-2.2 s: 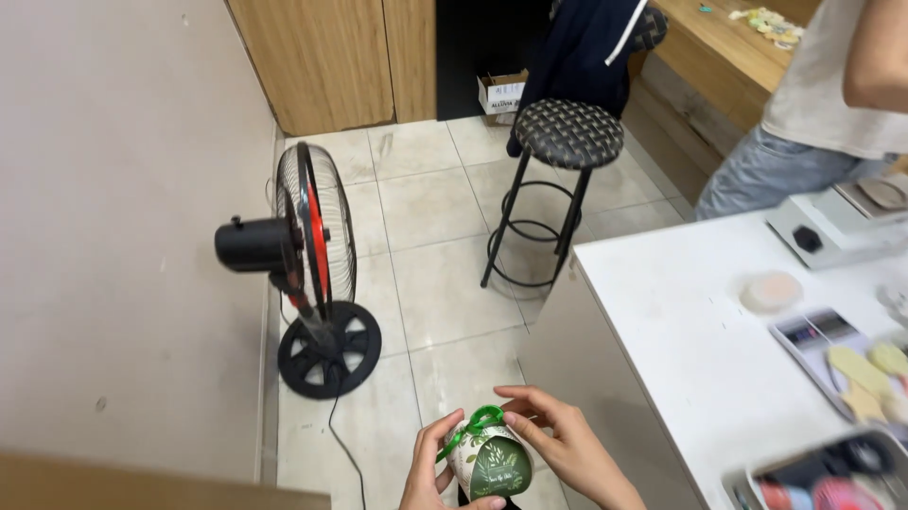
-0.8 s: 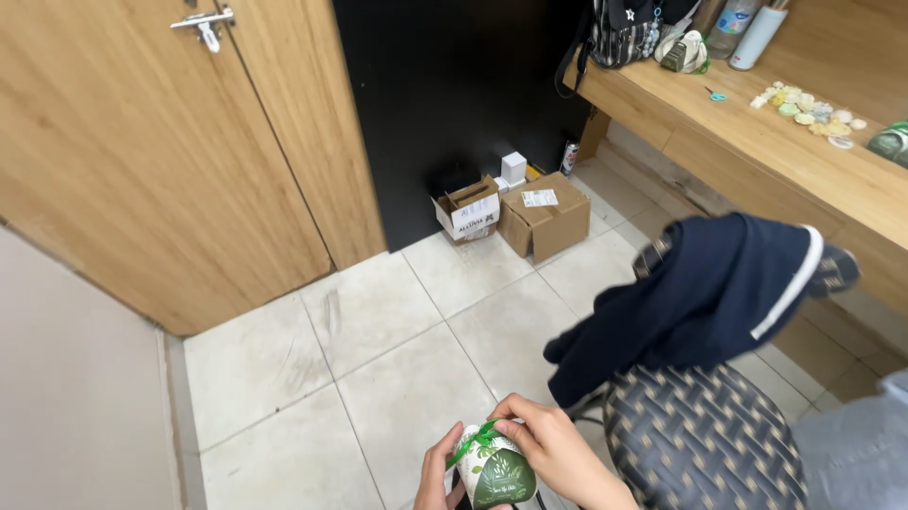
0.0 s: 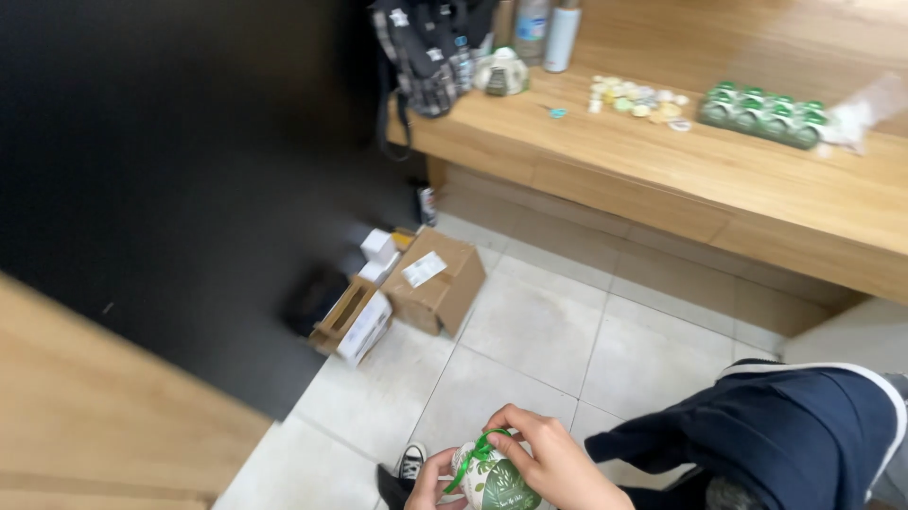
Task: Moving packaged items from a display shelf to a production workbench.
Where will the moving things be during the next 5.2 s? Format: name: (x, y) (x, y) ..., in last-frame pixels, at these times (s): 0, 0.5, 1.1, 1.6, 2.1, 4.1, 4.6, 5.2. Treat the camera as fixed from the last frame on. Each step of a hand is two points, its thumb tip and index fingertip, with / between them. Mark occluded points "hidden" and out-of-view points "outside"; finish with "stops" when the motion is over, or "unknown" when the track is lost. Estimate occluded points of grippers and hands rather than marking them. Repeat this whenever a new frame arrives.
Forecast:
green and white gift box with ribbon: (498, 477) (488, 325) (606, 230) (682, 168) (738, 105) (719, 76) hidden hidden
left hand: (470, 488)/(459, 450) (470, 342)/(476, 321) (589, 260)/(591, 229) (658, 207)/(658, 169) (695, 166)/(682, 142) unknown
right hand: (491, 439)/(493, 432) (497, 288)/(501, 282) (628, 200)/(627, 194) (709, 139)/(705, 132) (754, 104)/(750, 97) (654, 118)/(655, 89) (571, 146)/(559, 129) (460, 245)/(443, 249)

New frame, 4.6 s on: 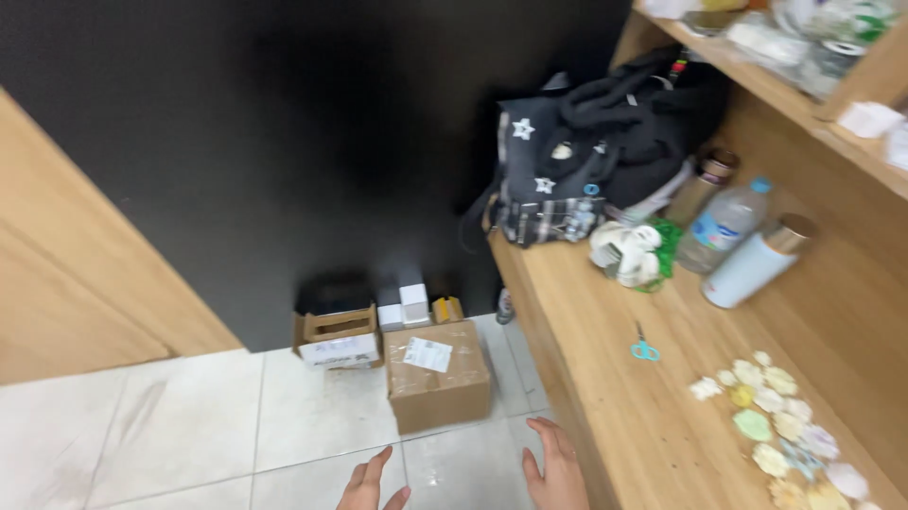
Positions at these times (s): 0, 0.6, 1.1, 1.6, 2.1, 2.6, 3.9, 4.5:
left hand: (404, 490)/(388, 449) outside outside outside unknown
right hand: (530, 454)/(534, 422) (222, 440)/(212, 425) outside outside unknown

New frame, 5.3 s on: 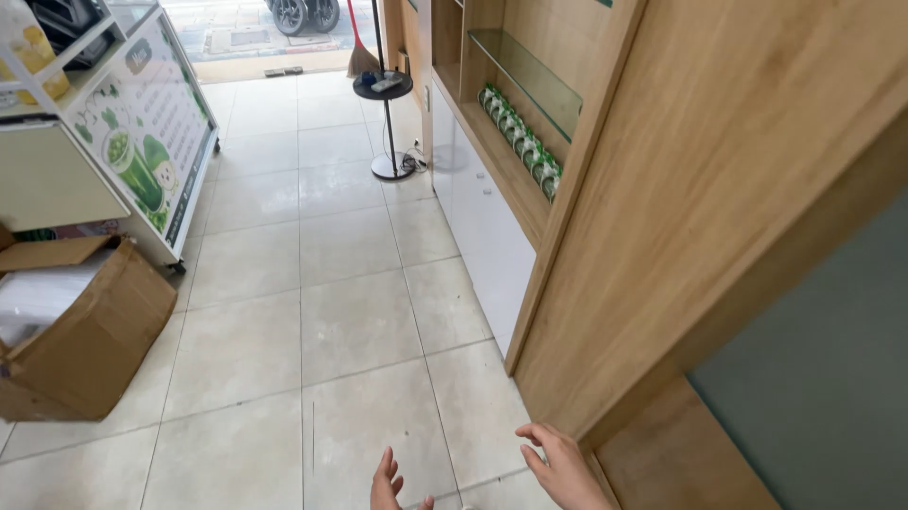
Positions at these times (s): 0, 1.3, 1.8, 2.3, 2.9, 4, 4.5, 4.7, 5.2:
green and white gift box with ribbon: hidden (600, 286) (600, 286) (547, 267) (487, 308) outside outside outside hidden
left hand: (426, 492)/(386, 448) (440, 291)/(453, 272) (505, 237)/(525, 226) (513, 249)/(545, 234) (460, 266)/(499, 273) outside outside unknown
right hand: (523, 446)/(521, 433) (496, 334)/(502, 324) (525, 295)/(570, 294) (522, 277)/(569, 259) (462, 287)/(505, 307) outside unknown

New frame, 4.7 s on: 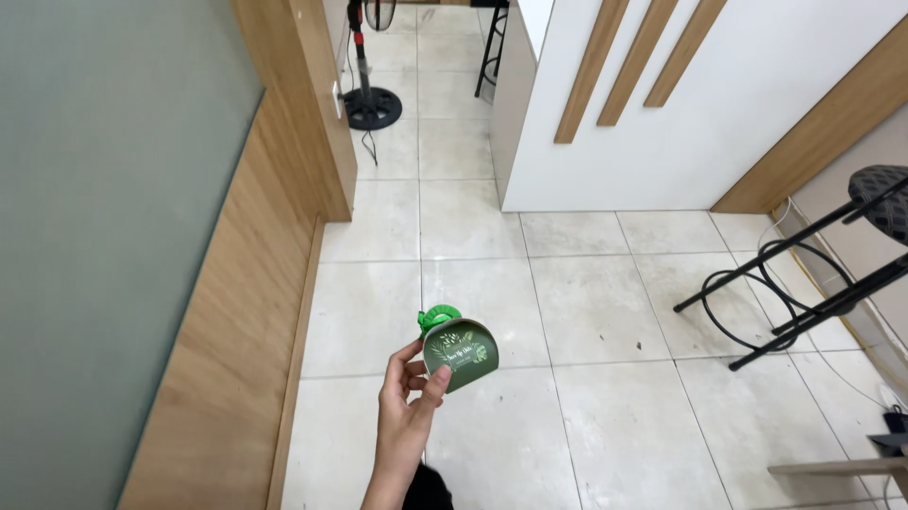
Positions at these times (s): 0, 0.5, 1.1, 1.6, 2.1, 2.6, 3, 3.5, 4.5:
green and white gift box with ribbon: (458, 350) (447, 187) (433, 79) (441, 9) outside outside outside outside outside
left hand: (446, 366)/(428, 344) (430, 185)/(428, 187) (422, 91)/(418, 98) (428, 12)/(429, 23) outside outside outside outside outside
right hand: (833, 509)/(682, 450) (597, 168)/(557, 156) (450, 56)/(446, 63) (454, 4)/(457, 9) outside outside outside outside outside

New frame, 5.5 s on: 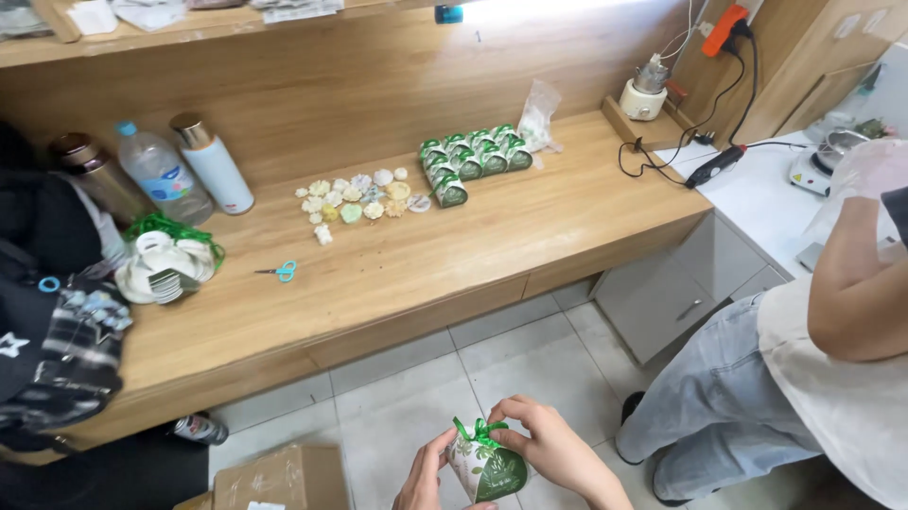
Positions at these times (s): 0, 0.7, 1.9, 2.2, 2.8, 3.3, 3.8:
green and white gift box with ribbon: (488, 465) (523, 246) (489, 163) (486, 159) (469, 158) (469, 158) hidden
left hand: (493, 506)/(450, 426) (491, 303)/(477, 275) (462, 292)/(439, 296) (465, 267)/(442, 272) (451, 286)/(409, 285) (412, 364)/(370, 380) outside
right hand: (494, 437)/(491, 428) (533, 238)/(530, 230) (492, 150)/(490, 148) (491, 149)/(486, 142) (446, 175)/(436, 171) (391, 276)/(374, 275) (354, 470)/(321, 485)

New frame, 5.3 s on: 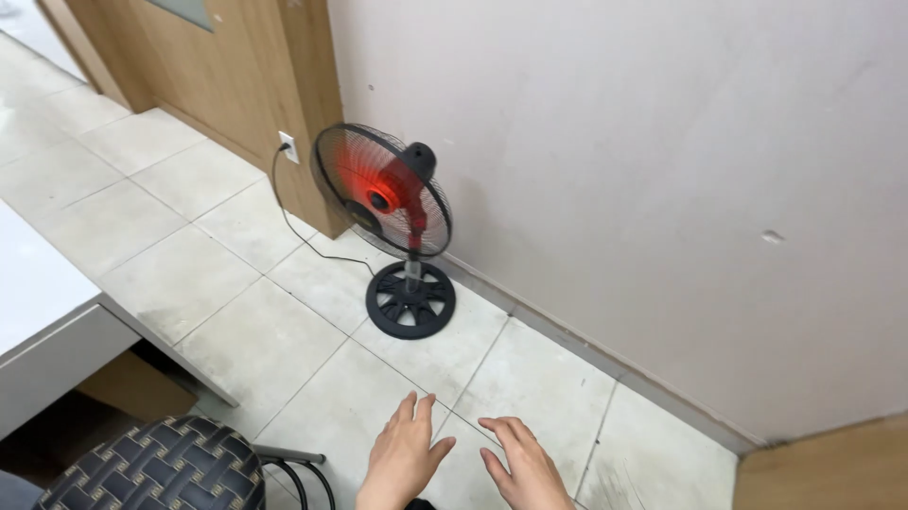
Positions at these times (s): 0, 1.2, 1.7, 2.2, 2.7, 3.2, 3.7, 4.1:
left hand: (452, 444)/(429, 401) (198, 149)/(180, 159) (72, 89)/(53, 85) outside outside outside outside outside
right hand: (484, 454)/(480, 424) (216, 112)/(204, 104) (92, 48)/(79, 32) outside outside outside outside outside

